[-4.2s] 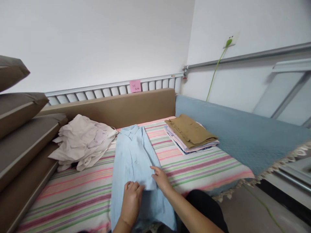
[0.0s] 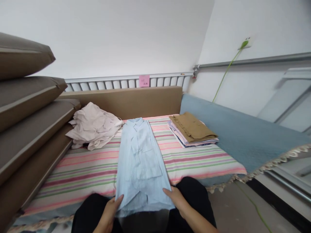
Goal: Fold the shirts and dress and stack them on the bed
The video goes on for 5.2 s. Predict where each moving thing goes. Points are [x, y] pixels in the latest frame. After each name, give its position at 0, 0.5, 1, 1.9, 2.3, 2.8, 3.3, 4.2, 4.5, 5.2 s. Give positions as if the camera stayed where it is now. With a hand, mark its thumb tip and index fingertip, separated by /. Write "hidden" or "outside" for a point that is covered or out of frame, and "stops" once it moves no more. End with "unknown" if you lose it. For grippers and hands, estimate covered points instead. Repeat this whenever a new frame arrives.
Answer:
light blue shirt: [141, 165] [143, 173] [143, 171] [140, 145] [140, 145] [140, 148] [140, 148] [143, 154] [142, 154] [141, 154]
left hand: [124, 193]/[126, 196] [123, 198]/[124, 199] [118, 187]/[119, 188] [132, 146]/[133, 144] [143, 156]/[141, 149] [117, 171]/[114, 170] [121, 168]/[119, 170] [125, 178]/[122, 183] unknown
right hand: [162, 188]/[161, 188] [169, 192]/[164, 194] [168, 177]/[163, 179] [147, 144]/[147, 141] [145, 153]/[146, 147] [168, 162]/[167, 162] [163, 164]/[165, 164] [168, 165]/[171, 168] [168, 165]/[171, 169] [158, 164]/[157, 158]

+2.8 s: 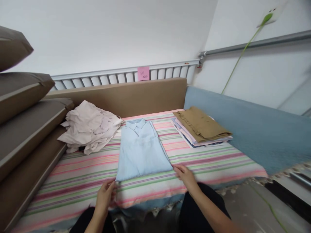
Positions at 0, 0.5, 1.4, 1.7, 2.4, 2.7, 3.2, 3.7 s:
light blue shirt: [142, 151] [142, 151] [146, 157] stops
left hand: [116, 179]/[114, 178] [121, 176]/[119, 178] [126, 188]/[122, 194] unknown
right hand: [175, 167]/[174, 166] [169, 168]/[171, 169] [175, 170]/[179, 173] [175, 169]/[178, 174] [164, 170]/[162, 162] [156, 171]/[156, 162] [150, 159]/[150, 152] [155, 154]/[157, 148]

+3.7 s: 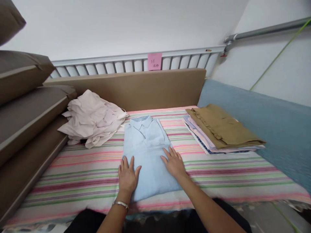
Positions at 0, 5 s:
light blue shirt: [150, 157] [153, 172]
left hand: [139, 166]/[133, 157] [125, 144]/[124, 146]
right hand: [162, 156]/[164, 148] [169, 139]/[168, 135]

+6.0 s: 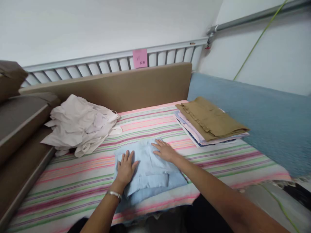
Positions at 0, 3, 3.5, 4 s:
left hand: [136, 161]/[133, 152] [118, 202]/[116, 186] [115, 201]/[113, 185] [116, 175]/[115, 181]

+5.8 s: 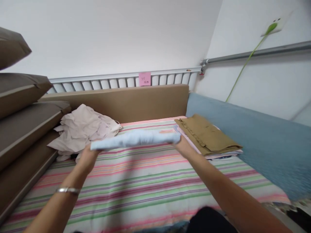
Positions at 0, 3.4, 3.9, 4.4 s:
light blue shirt: [136, 138] [213, 131] [216, 129] [211, 131]
left hand: [108, 147]/[108, 144] [188, 117]/[181, 112] unknown
right hand: [163, 140]/[162, 137] [220, 140]/[221, 138] [220, 141]/[222, 141] [213, 146]/[217, 145]

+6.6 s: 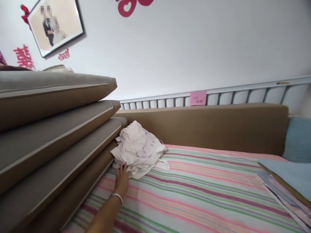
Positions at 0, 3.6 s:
white shirt: [131, 148] outside
left hand: [127, 177]/[131, 173] outside

